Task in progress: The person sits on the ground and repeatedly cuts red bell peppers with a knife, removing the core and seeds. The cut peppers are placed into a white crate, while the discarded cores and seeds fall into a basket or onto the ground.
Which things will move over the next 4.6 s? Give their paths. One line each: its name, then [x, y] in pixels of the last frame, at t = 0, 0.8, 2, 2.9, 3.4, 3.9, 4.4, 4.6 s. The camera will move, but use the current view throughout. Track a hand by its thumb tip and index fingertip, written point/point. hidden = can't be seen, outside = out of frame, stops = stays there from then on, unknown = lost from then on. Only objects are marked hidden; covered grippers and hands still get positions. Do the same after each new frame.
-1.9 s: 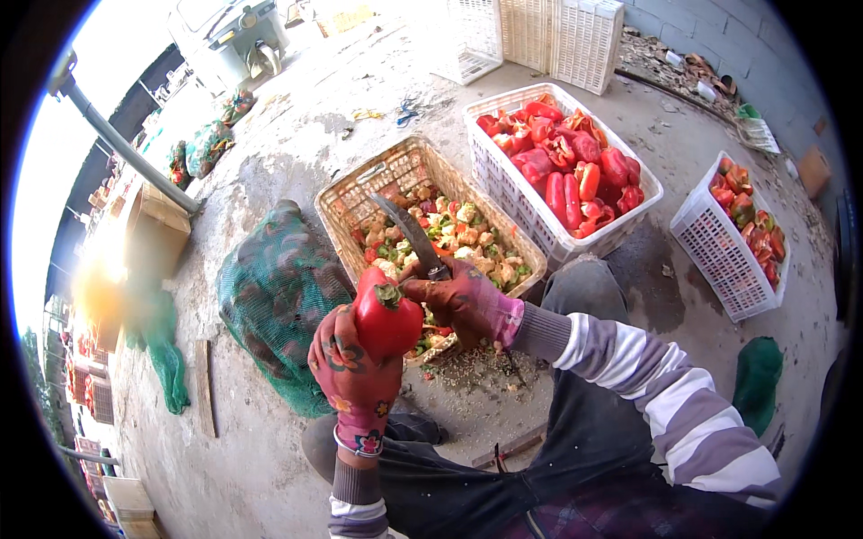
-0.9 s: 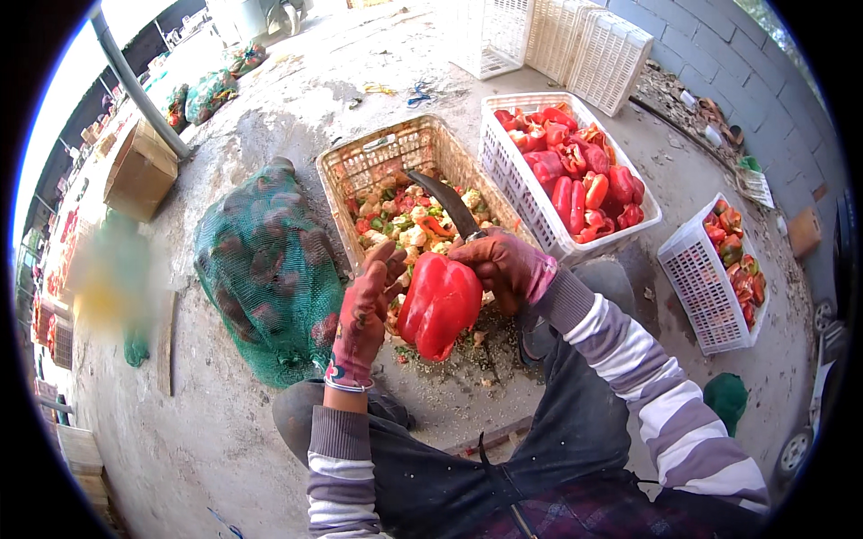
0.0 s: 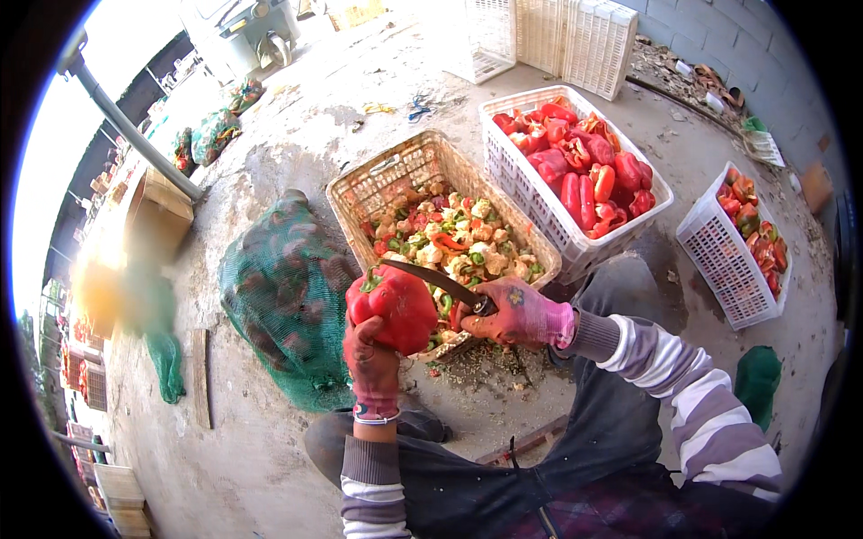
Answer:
curved knife with wooden handle: [445, 284] [464, 340] [457, 270] [455, 267] [466, 277] [483, 219] [462, 273] [466, 282]
red bell pepper: [395, 309] [335, 297] [439, 340] [439, 317] [444, 333] [425, 320] stops
left hand: [376, 322]/[369, 282] [306, 320]/[308, 293] [418, 352]/[411, 305] [449, 329]/[410, 298] [457, 366]/[416, 296] [377, 328]/[382, 304] [373, 331]/[376, 309] [398, 323]/[400, 306]
right hand: [462, 322]/[465, 317] [483, 363]/[490, 357] [471, 331]/[448, 311] [447, 312]/[442, 304] [455, 313]/[461, 321] [461, 267]/[457, 257] [450, 298]/[456, 317] [455, 318]/[470, 326]

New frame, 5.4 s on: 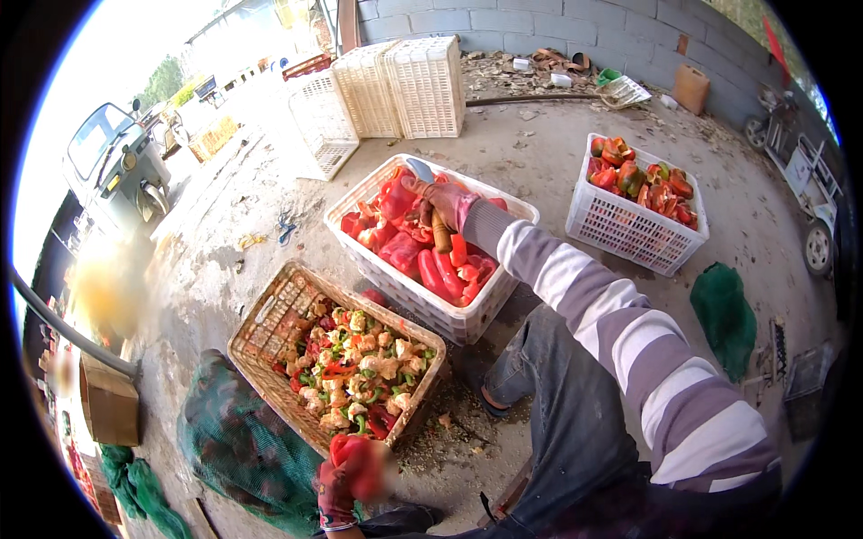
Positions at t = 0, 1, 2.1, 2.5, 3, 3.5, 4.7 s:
curved knife with wooden handle: [430, 193] [441, 263] [346, 352] [342, 371] [337, 383] [342, 390] [283, 442]
red bell pepper: [356, 462] [369, 347] hidden hidden hidden hidden hidden
red bell pepper: hidden hidden [325, 478] [325, 478] [325, 478] [329, 474] [267, 512]
left hand: [361, 459]/[359, 443] [352, 329]/[362, 318] [375, 452]/[372, 445] [353, 534]/[347, 527] [327, 490]/[337, 497] [338, 480]/[325, 472] [319, 522]/[268, 498]
right hand: [411, 191]/[428, 213] [432, 281]/[419, 299] [359, 390]/[349, 392] [358, 401]/[359, 402] [354, 411]/[362, 412] [356, 423]/[371, 419] [317, 487]/[300, 466]

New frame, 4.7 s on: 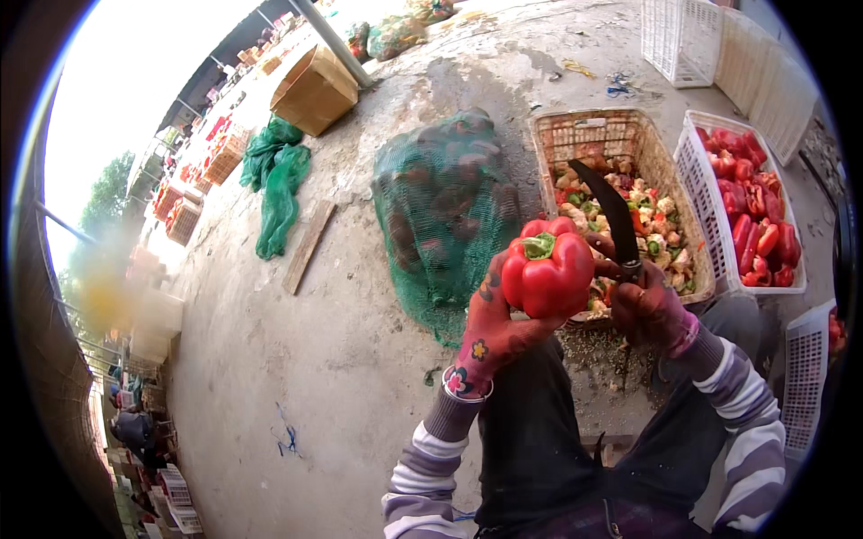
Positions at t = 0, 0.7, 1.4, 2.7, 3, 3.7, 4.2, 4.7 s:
curved knife with wooden handle: [620, 226] [625, 271] [600, 307] [650, 237] [648, 235] [666, 226] [644, 240] [643, 246]
red bell pepper: [547, 268] [590, 256] [570, 252] [636, 297] [614, 271] [649, 268] [633, 290] [639, 306]
left hand: [557, 320]/[522, 256] [599, 289]/[552, 235] [543, 264]/[535, 244] [596, 311]/[588, 280] [593, 295]/[569, 263] [623, 308]/[597, 252] [608, 291]/[587, 256] [621, 295]/[607, 274]
right hand: [613, 289]/[594, 258] [636, 306]/[637, 278] [607, 332]/[612, 313] [646, 299]/[624, 281] [634, 276]/[630, 284] [637, 261]/[642, 283] [626, 293]/[619, 279] [629, 296]/[622, 287]

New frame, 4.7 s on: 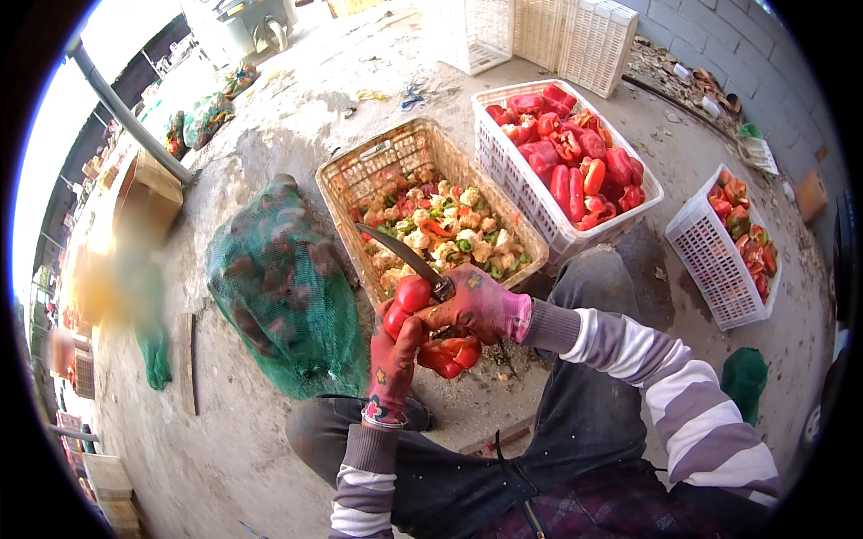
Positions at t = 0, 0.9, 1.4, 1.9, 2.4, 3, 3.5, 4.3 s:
curved knife with wooden handle: [417, 264] [419, 283] [416, 290] [431, 254] [400, 291] [396, 297] [403, 294] [444, 273]
red bell pepper: [425, 327] [432, 325] [436, 357] [406, 344] [414, 345] [410, 344] [410, 343] [392, 310]
left hand: [415, 319]/[407, 299] [429, 328]/[416, 300] [410, 331]/[428, 320] [350, 310]/[411, 300] [357, 314]/[384, 291] [355, 308]/[380, 288] [347, 307]/[374, 286] [348, 321]/[347, 294]
right hand: [419, 319]/[414, 311] [438, 340]/[441, 315] [439, 351]/[433, 327] [452, 310]/[431, 297] [408, 331]/[389, 293] [416, 337]/[402, 313] [417, 333]/[413, 326] [432, 310]/[433, 319]

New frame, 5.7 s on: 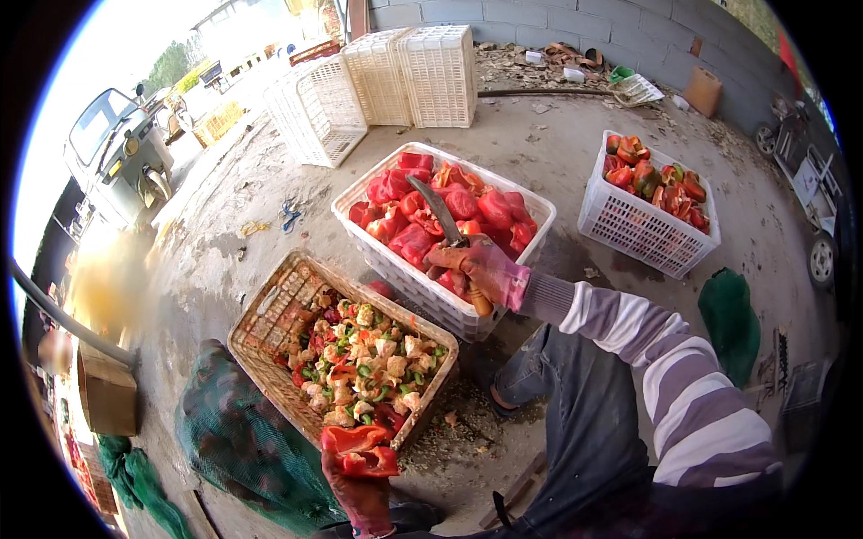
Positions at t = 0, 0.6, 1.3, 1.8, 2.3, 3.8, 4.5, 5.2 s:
curved knife with wooden handle: [446, 224] [491, 241] [393, 330] [376, 381] hidden [360, 421] [334, 503] [364, 495]
red bell pepper: [359, 450] [361, 193] hidden hidden hidden hidden hidden hidden
red bell pepper with green patch: hidden hidden hidden hidden hidden [320, 521] outside [288, 505]
left hand: [325, 443]/[345, 430] [328, 235]/[343, 249] [290, 503]/[292, 501] [352, 508]/[348, 504] [309, 471]/[301, 464] [324, 518]/[319, 512] outside [310, 524]/[264, 510]
right hand: [434, 254]/[434, 264] [482, 272]/[468, 287] [408, 392]/[396, 367] [399, 407]/[392, 389] [388, 435]/[391, 442] [379, 453]/[376, 434] [364, 517]/[335, 505] [384, 509]/[366, 502]

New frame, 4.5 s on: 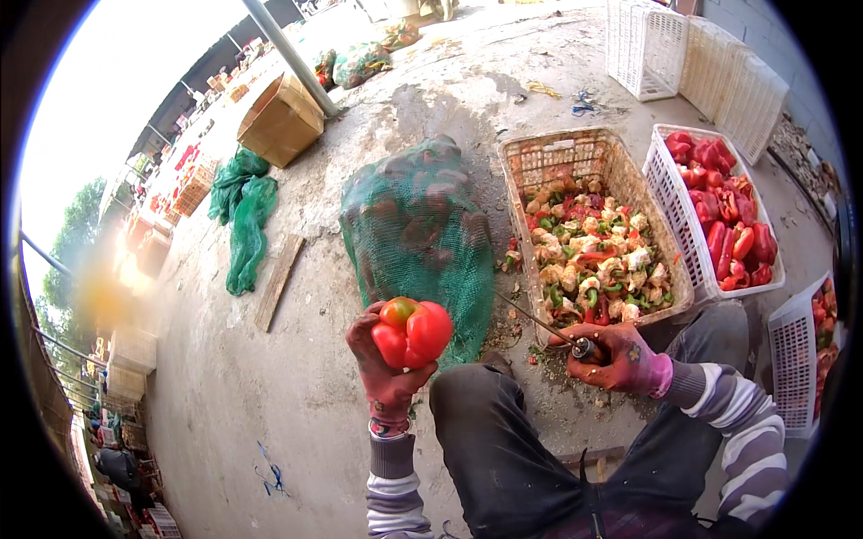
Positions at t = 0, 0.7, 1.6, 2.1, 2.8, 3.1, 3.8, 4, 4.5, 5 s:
curved knife with wooden handle: [560, 336] [603, 347] [590, 335] [625, 284] [637, 305] [637, 314] [658, 260] [667, 257] [744, 228] [749, 241]
red bell pepper with green patch: [411, 333] [563, 301] [543, 291] [606, 313] [620, 323] [618, 327] [640, 312] [645, 299] [717, 249] [728, 261]
left hand: [435, 361]/[379, 319] [579, 333]/[518, 289] [522, 297]/[528, 273] [591, 332]/[579, 286] [621, 348]/[591, 289] [612, 350]/[595, 295] [569, 350]/[594, 325] [564, 333]/[597, 308] [599, 277]/[598, 274] [678, 254]/[675, 246]
right hand: [573, 368]/[558, 338] [604, 372]/[597, 354] [600, 360]/[610, 348] [622, 354]/[619, 277] [626, 365]/[639, 288] [627, 365]/[635, 295] [663, 307]/[651, 319] [674, 286]/[655, 303] [744, 260]/[723, 267] [746, 282]/[723, 273]

